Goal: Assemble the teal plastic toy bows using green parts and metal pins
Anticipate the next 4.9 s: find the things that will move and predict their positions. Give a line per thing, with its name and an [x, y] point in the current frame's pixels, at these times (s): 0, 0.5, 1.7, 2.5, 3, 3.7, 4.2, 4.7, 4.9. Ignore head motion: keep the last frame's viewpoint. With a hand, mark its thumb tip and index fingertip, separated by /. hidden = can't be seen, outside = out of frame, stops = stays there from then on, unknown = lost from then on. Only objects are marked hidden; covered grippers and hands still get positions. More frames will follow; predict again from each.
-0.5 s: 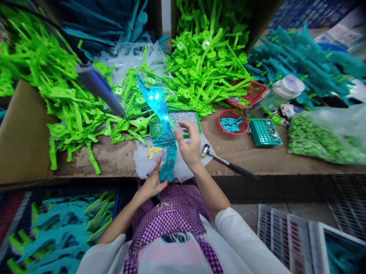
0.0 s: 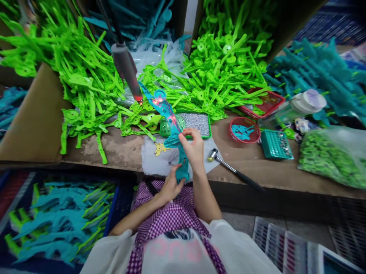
teal plastic bow half: [176, 139] [175, 141] [190, 148] [184, 150] [174, 155] [168, 153] stops
thin wire with LED lights: [173, 120] [169, 170] [164, 152] [155, 146] [145, 165] [164, 175] [182, 169] [183, 166] [180, 156]
left hand: [182, 179]/[180, 165] [182, 180]/[179, 172] [165, 141]/[165, 145] [164, 145]/[154, 131] [136, 154]/[134, 148] [167, 177]/[165, 170] [182, 168]/[182, 168] [147, 154]/[146, 139] [144, 128]/[143, 112]
right hand: [180, 133]/[180, 135] [180, 213]/[183, 205] [196, 149]/[185, 153] [191, 149]/[190, 160] [175, 145]/[177, 158] [188, 178]/[187, 174] [184, 168]/[182, 167] [203, 159]/[203, 160] [210, 153]/[213, 156]

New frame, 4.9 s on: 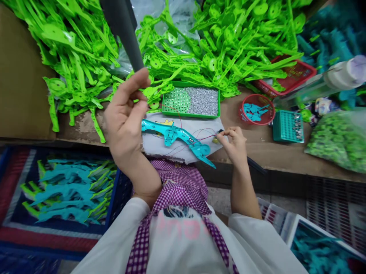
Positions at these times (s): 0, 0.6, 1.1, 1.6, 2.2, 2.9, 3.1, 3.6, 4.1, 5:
thin wire with LED lights: [186, 137] [176, 157] [170, 159] [172, 147] [164, 154] [167, 160] [173, 138] [173, 142] stops
left hand: [146, 99]/[143, 75] [168, 163]/[179, 164] [166, 159]/[165, 156] [165, 150]/[165, 141] [161, 151]/[156, 148] [162, 154]/[158, 150] [163, 136]/[159, 139] [166, 136]/[166, 134] [166, 138]/[168, 137] unknown
right hand: [218, 134]/[219, 138] [172, 165]/[163, 157] [170, 161]/[168, 170] [180, 146]/[179, 152] [164, 153]/[165, 160] [169, 158]/[170, 162] [182, 136]/[181, 140] [180, 143]/[181, 146] [176, 142]/[178, 148] [173, 142]/[176, 147]

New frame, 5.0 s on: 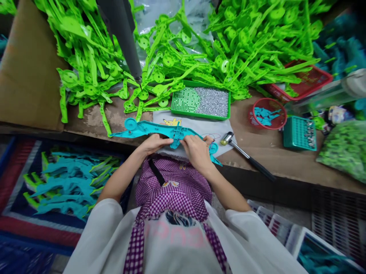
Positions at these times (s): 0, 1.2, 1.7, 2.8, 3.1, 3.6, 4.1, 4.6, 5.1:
thin wire with LED lights: [178, 140] [174, 136] [173, 135] [178, 131] [177, 131] stops
right hand: [181, 139]/[183, 146] [172, 133]/[171, 136] [172, 124]/[171, 127] [183, 136]/[184, 135] [183, 135]/[182, 135] [188, 139]/[179, 140] [189, 139]/[180, 138] [187, 139]/[179, 137] [187, 136]/[186, 137]

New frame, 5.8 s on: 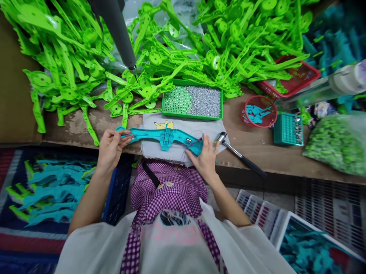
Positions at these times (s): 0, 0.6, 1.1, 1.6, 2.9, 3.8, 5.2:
teal plastic bow half: [166, 137] [165, 137] [163, 130] [167, 129] [170, 132] [170, 132] [172, 134]
thin wire with LED lights: [165, 135] [164, 135] [161, 128] [166, 128] [163, 133] [168, 133] hidden
left hand: [120, 129]/[117, 135] [122, 127]/[119, 133] [116, 124]/[116, 131] [126, 124]/[126, 130] [73, 138]/[76, 139] [83, 142]/[82, 145] [132, 142]/[135, 134]
right hand: [188, 150]/[201, 132] [196, 138]/[197, 138] [180, 128]/[185, 128] [197, 125]/[199, 130] [178, 148]/[181, 150] [197, 127]/[198, 131] [169, 137]/[167, 127]

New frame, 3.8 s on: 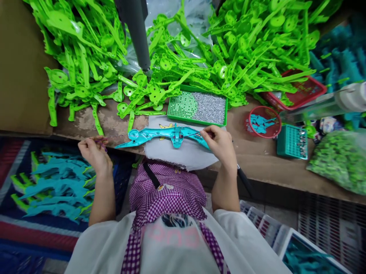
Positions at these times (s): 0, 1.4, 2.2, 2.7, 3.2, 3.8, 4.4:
teal plastic bow half: [177, 135] [175, 137] [178, 138] [182, 139] [184, 138] stops
left hand: [90, 138]/[89, 140] [137, 142]/[140, 134] [115, 150]/[116, 149] [113, 106]/[106, 99] [123, 148]/[131, 144] [106, 127]/[102, 123] [123, 122]/[121, 118]
right hand: [201, 132]/[201, 136] [172, 140]/[171, 130] [177, 139]/[175, 131] [181, 140]/[181, 131] [184, 140]/[185, 131] [185, 140]/[185, 132] [180, 118]/[179, 117]

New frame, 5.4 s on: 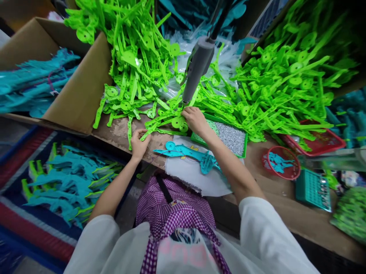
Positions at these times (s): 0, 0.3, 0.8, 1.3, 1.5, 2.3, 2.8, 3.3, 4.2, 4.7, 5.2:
green plastic bow limb: [166, 124] [166, 132] [197, 133] [197, 135] [191, 121] hidden hidden hidden hidden hidden hidden
green plastic bow limb: hidden hidden hidden hidden hidden hidden hidden hidden [148, 93] [150, 114] [157, 126]
left hand: [150, 135]/[147, 133] [143, 136]/[141, 136] [149, 131]/[143, 124] [151, 113]/[151, 115] [150, 117]/[148, 117] [152, 123]/[148, 116] [139, 111]/[125, 102] [136, 105]/[121, 99] [154, 85]/[155, 78] [157, 117]/[158, 117] [160, 137]/[164, 135]
right hand: [187, 118]/[181, 119] [187, 129]/[181, 130] [206, 125]/[201, 124] [202, 125]/[198, 125] [201, 117]/[199, 116] [200, 141]/[200, 136] [186, 154]/[184, 150] [185, 152]/[182, 149] [172, 155]/[168, 153] [177, 143]/[172, 143] [161, 120]/[162, 118]

